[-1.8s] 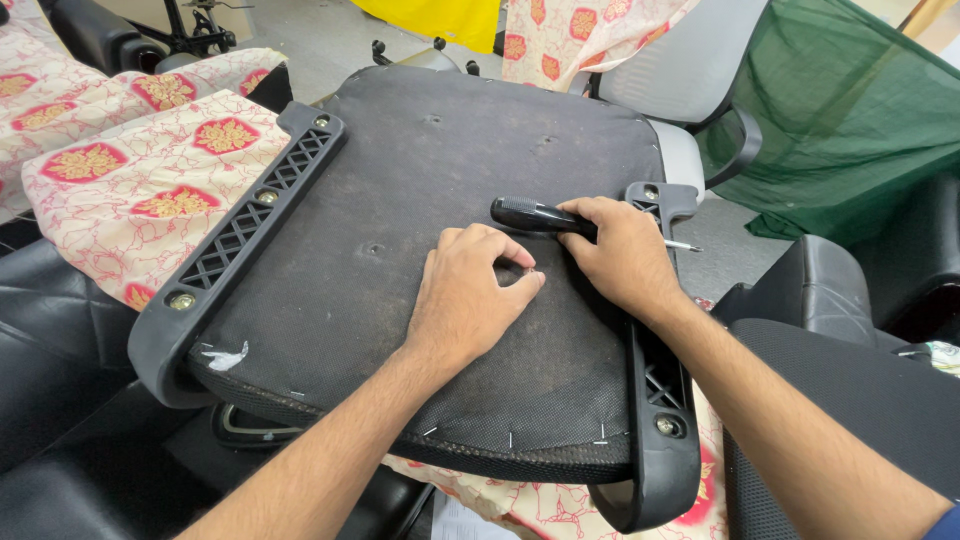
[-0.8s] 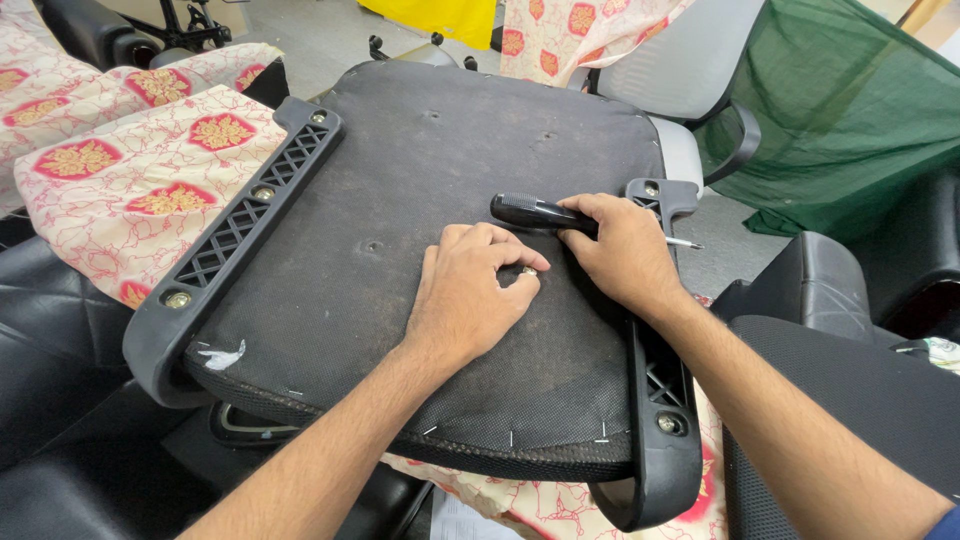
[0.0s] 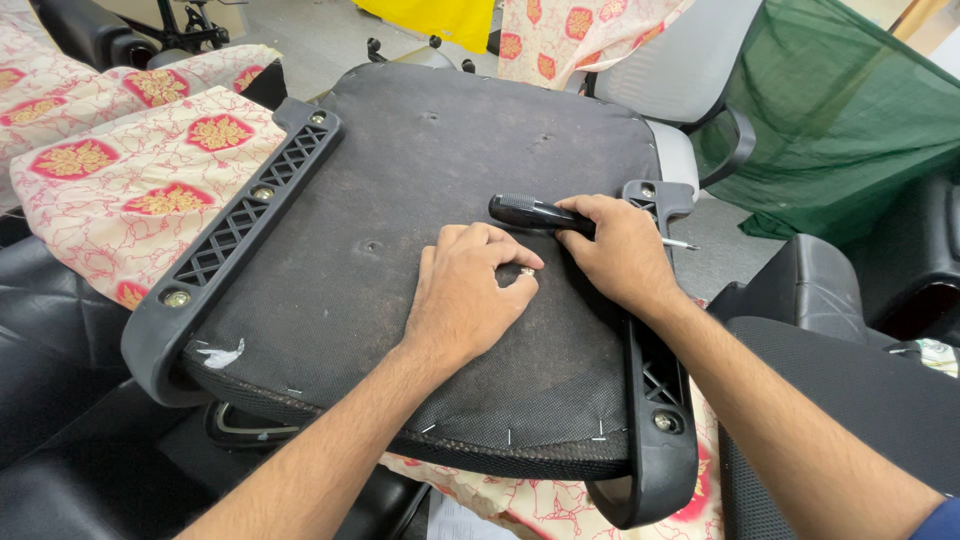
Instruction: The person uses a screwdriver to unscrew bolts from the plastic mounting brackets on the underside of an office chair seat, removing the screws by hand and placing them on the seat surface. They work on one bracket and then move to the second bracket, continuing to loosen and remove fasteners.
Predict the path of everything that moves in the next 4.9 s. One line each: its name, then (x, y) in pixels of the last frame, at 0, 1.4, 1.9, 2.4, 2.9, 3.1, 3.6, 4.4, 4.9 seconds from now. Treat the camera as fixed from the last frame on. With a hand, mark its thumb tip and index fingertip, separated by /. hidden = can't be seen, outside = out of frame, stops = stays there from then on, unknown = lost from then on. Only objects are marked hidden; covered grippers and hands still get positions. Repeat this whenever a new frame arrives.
black-handled screwdriver: (567, 220) (557, 218) (545, 218) stops
left hand: (529, 281)/(530, 267) (360, 241)/(362, 227) (369, 248)/(374, 234) (364, 243)/(368, 218) (363, 248)/(369, 236) (370, 247)/(352, 229) (367, 251)/(356, 237) (366, 254)/(364, 234) (370, 253)/(361, 231)
right hand: (563, 233)/(560, 209) (545, 233)/(548, 206) (535, 225)/(543, 203) stops

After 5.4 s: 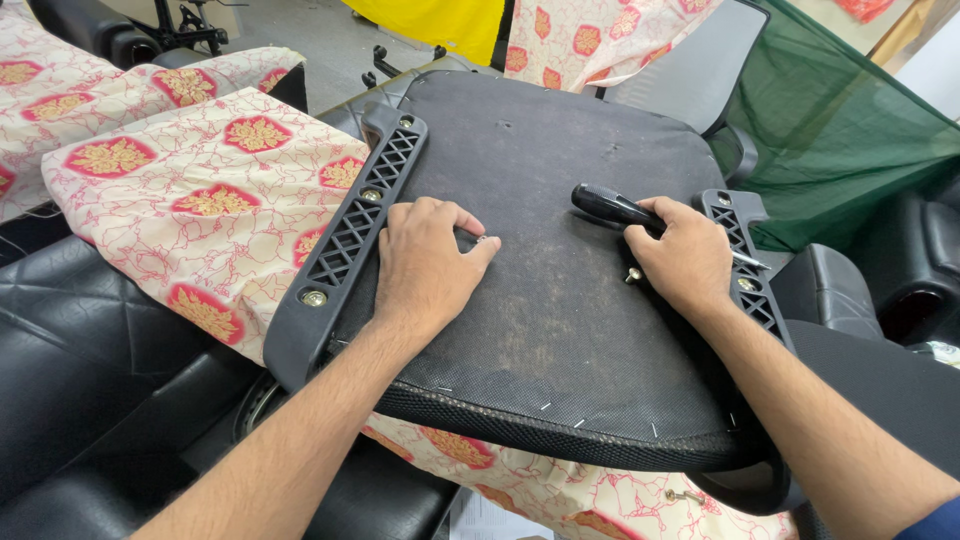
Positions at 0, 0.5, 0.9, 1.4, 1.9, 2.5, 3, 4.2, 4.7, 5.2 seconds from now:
black-handled screwdriver: (643, 219) (641, 216) (641, 215) (644, 214) (724, 129) (729, 144) (741, 151) (712, 156) (733, 152) (737, 151)
silver bolt: (631, 276) (631, 276) (631, 276) (631, 276) (633, 266) (635, 265) (637, 266) (645, 275) (648, 259) (642, 258)
left hand: (491, 246)/(475, 233) (487, 246)/(479, 239) (486, 244)/(478, 238) (555, 268)/(546, 233) (647, 283)/(625, 265) (645, 281)/(624, 268) (645, 281)/(628, 269) (666, 247)/(650, 239) (665, 250)/(649, 237) (653, 255)/(642, 242)
right hand: (636, 229)/(638, 206) (634, 227)/(637, 204) (634, 226)/(636, 204) (635, 224)/(639, 204) (710, 127)/(714, 117) (715, 138)/(722, 127) (725, 154)/(727, 143) (689, 191)/(687, 177) (721, 180)/(710, 156) (730, 184)/(701, 154)

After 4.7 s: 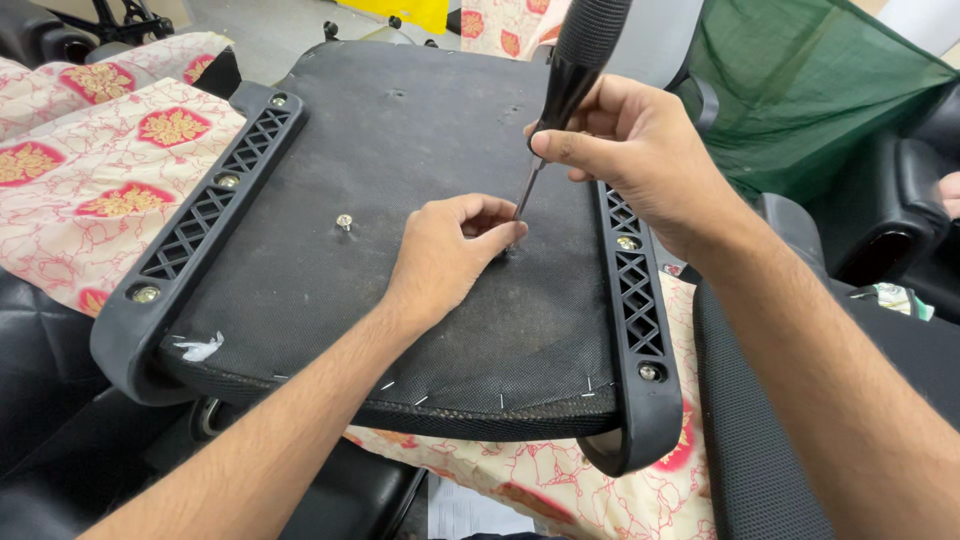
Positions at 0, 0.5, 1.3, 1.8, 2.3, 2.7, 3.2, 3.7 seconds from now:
black-handled screwdriver: (555, 114) (557, 113) (562, 113) (579, 205) (566, 214) stops
left hand: (523, 225)/(516, 212) (515, 231)/(512, 218) (516, 255)/(512, 216) (518, 253)/(511, 209) (509, 253)/(512, 211) (509, 255)/(512, 209) (511, 255)/(511, 216) (363, 220)/(332, 204)
right hand: (542, 146)/(540, 121) (550, 150)/(529, 119) (551, 136)/(540, 111) (562, 177)/(559, 202) (544, 201)/(547, 209) (540, 203)/(546, 210) stops

